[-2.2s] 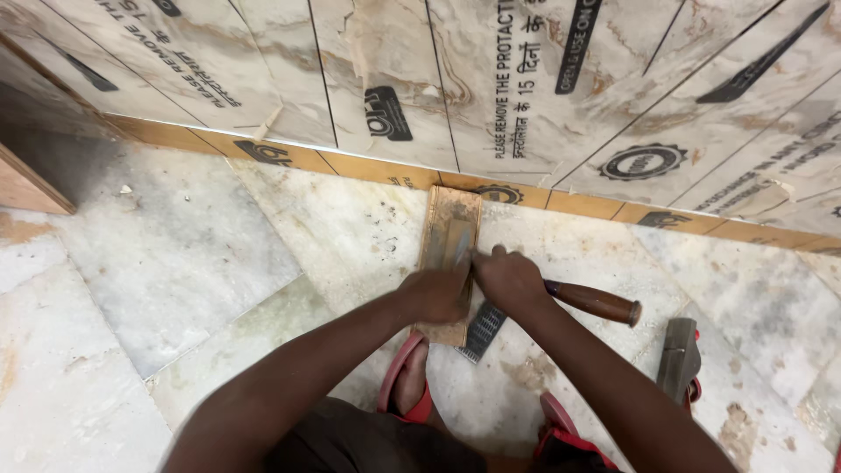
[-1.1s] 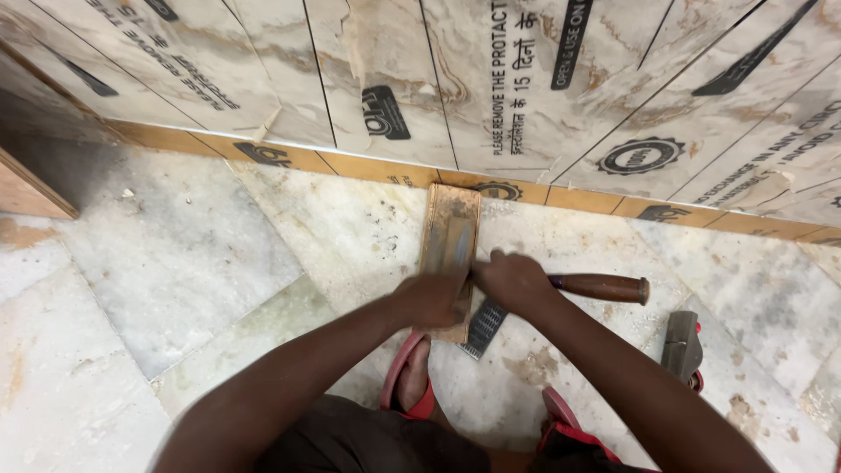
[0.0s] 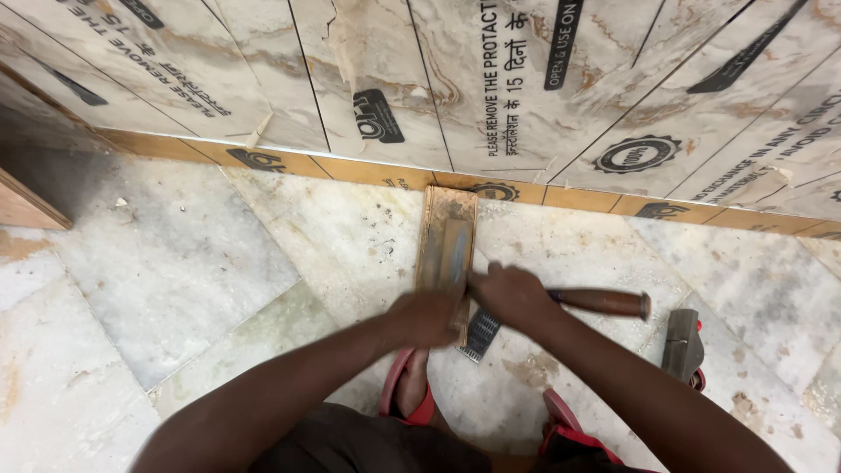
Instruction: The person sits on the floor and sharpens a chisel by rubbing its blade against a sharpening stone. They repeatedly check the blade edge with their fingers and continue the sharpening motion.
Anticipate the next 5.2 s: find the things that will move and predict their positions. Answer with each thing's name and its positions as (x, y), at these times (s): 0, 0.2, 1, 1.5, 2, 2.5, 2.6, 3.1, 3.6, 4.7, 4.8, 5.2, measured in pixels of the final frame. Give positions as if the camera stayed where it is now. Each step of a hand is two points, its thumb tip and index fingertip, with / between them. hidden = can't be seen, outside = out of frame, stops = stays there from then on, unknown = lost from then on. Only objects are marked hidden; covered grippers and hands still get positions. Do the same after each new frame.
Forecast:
wide chisel with brown wooden handle: (549, 297) (550, 276) (546, 282) (546, 274) (545, 268) (550, 264) (551, 280) (579, 260) (588, 387) (578, 389) (578, 392) (571, 393)
grey hand plane with red fittings: (683, 347) (683, 347) (683, 347) (683, 347) (683, 347) (683, 347) (683, 347) (683, 347) (683, 347) (683, 347) (695, 347) (666, 359)
left hand: (457, 337)/(464, 283) (460, 315)/(459, 260) (463, 313)/(461, 261) (467, 306)/(462, 253) (470, 295)/(464, 244) (468, 295)/(466, 234) (463, 313)/(458, 270) (498, 262)/(492, 203) (581, 340)/(583, 324) (572, 356)/(579, 354) (573, 354)/(577, 351) (555, 345)/(560, 344)
right hand: (476, 295)/(472, 279) (487, 268)/(480, 254) (495, 276)/(483, 254) (484, 256)/(481, 246) (485, 250)/(481, 236) (488, 249)/(480, 229) (486, 264)/(480, 252) (506, 227)/(513, 208) (636, 328)/(572, 333) (638, 323)/(633, 313) (710, 351)/(702, 346) (645, 400)/(654, 401)

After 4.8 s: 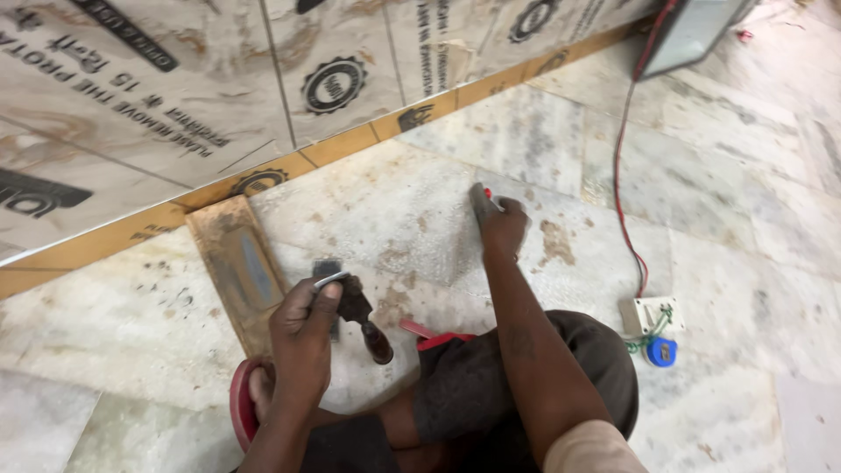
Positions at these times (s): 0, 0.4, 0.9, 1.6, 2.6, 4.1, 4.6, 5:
wide chisel with brown wooden handle: (360, 314) (364, 317) (360, 321) (362, 319) (356, 324) (322, 320) (338, 326) (339, 323)
grey hand plane with red fittings: (484, 210) (484, 230) (480, 225) (479, 222) (478, 221) (461, 219) (452, 231) (452, 231)
left hand: (336, 288)/(345, 282) (324, 289)/(332, 284) (320, 293)/(329, 287) (323, 291)/(331, 285) (313, 291)/(319, 288) (280, 279)/(290, 271) (291, 276)/(299, 267) (293, 273)/(302, 274)
right hand: (491, 207)/(486, 207) (484, 269)/(492, 266) (490, 248)/(515, 245) (491, 251)/(514, 242) (487, 253)/(514, 246) (452, 244)/(474, 228) (319, 300)/(314, 306) (319, 305)/(312, 307)

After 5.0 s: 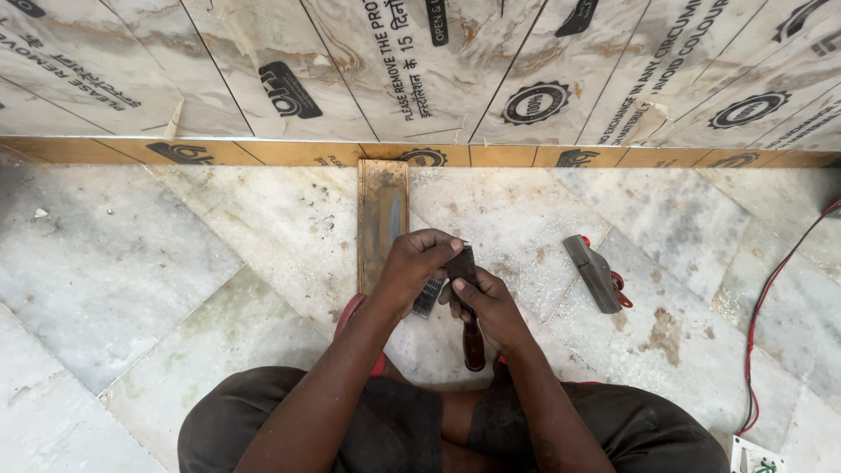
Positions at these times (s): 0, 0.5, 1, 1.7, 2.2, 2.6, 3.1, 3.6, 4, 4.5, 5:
wide chisel with brown wooden handle: (468, 305) (464, 295) (489, 285) (481, 280) (476, 279) (477, 278) (481, 267) (470, 224) (468, 208) (471, 210) (476, 216)
left hand: (454, 243)/(457, 248) (383, 200)/(392, 207) (473, 267)/(477, 239) (460, 241)/(461, 247) (432, 220)/(446, 244) (451, 243)/(453, 235) (397, 251)/(389, 239) (384, 258)/(385, 212) (383, 255)/(385, 202) (396, 255)/(397, 208) (396, 254)/(405, 223)
right hand: (457, 281)/(446, 280) (485, 258)/(446, 263) (475, 265)/(486, 256) (454, 275)/(486, 238) (447, 276)/(478, 240) (450, 272)/(480, 236) (418, 247)/(426, 219) (404, 236)/(401, 218) (410, 215)/(408, 207) (417, 213)/(410, 202) (420, 216)/(414, 206)

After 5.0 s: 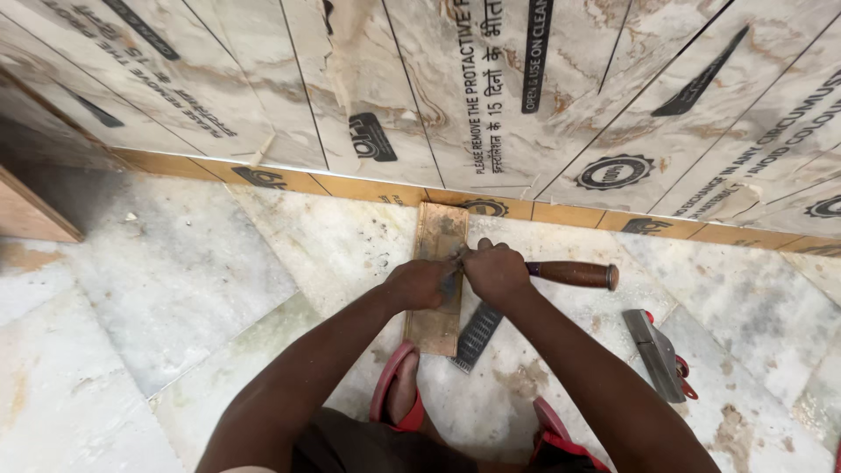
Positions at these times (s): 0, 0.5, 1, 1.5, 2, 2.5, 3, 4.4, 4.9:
wide chisel with brown wooden handle: (531, 268) (524, 271) (524, 266) (525, 261) (524, 274) (528, 278) (532, 283) (585, 430) (585, 437)
left hand: (442, 294)/(454, 262) (443, 301)/(451, 266) (446, 297)/(450, 268) (446, 294)/(453, 255) (442, 297)/(449, 265) (441, 303)/(450, 270) (438, 309)/(453, 270) (589, 374)/(598, 362) (594, 385)/(596, 370)
right hand: (473, 261)/(468, 249) (468, 266)/(460, 249) (468, 264)/(463, 254) (465, 256)/(464, 249) (461, 264)/(460, 252) (464, 270)/(458, 255) (467, 276)/(460, 259) (628, 361)/(559, 375) (630, 367)/(557, 373)

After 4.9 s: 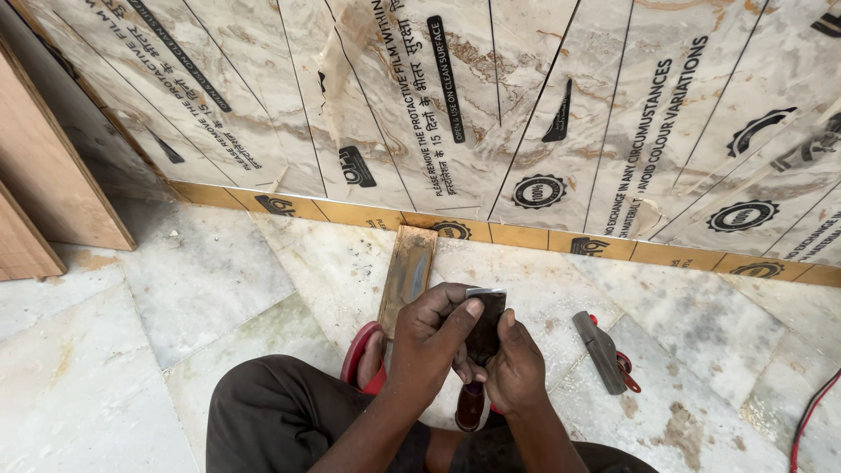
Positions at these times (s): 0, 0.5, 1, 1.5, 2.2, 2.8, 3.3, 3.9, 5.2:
wide chisel with brown wooden handle: (478, 359) (480, 359) (480, 361) (481, 361) (485, 366) (549, 330) (555, 328) (541, 335) (517, 340)
blue-grey sharpening stone: (417, 275) (417, 275) (417, 275) (417, 275) (417, 275) (417, 275) (417, 275) (417, 275) (387, 262)
left hand: (472, 305)/(482, 304) (472, 306)/(482, 311) (459, 299)/(481, 316) (445, 294)/(485, 306) (478, 309)/(491, 317) (556, 318)/(549, 312) (556, 295)/(569, 307) (564, 301)/(556, 304) (372, 265)/(383, 274)
right hand: (515, 311)/(467, 321) (517, 315)/(466, 324) (519, 317)/(464, 330) (521, 315)/(459, 321) (524, 325)/(471, 332) (569, 334)/(522, 307) (585, 331)/(532, 313) (578, 321)/(530, 318) (544, 289)/(510, 294)

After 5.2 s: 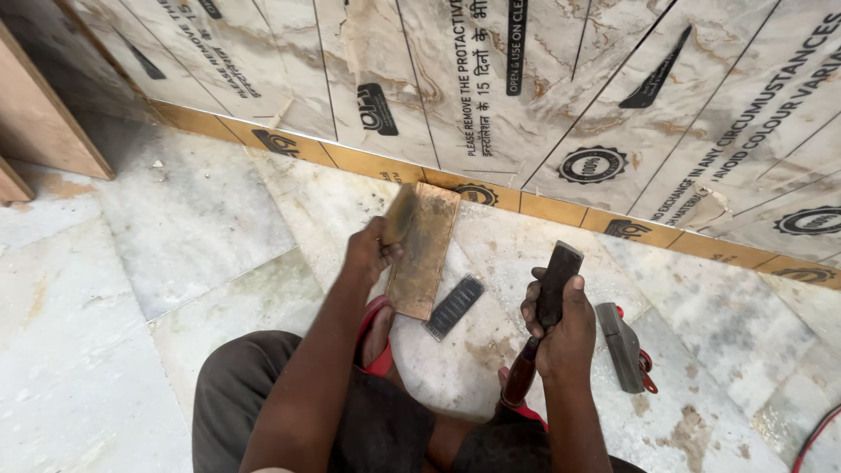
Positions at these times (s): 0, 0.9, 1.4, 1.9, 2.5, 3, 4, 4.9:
wide chisel with brown wooden handle: (541, 328) (534, 327) (525, 328) (556, 312) (554, 326) (536, 323) (503, 271) (496, 270)
blue-grey sharpening stone: (398, 217) (425, 243) (431, 240) stops
left hand: (382, 219)/(392, 230) (440, 279)/(413, 247) (445, 282)/(421, 236) (497, 283)/(509, 259) (503, 288)/(513, 251) (495, 277)/(486, 283) (416, 294)/(430, 247) (410, 300)/(429, 259)
right hand: (583, 279)/(539, 276) (574, 275)/(532, 274) (557, 275)/(521, 275) (515, 289)/(545, 271) (503, 300)/(542, 275) (497, 288)/(525, 267) (438, 255)/(440, 240) (440, 259)/(440, 244)

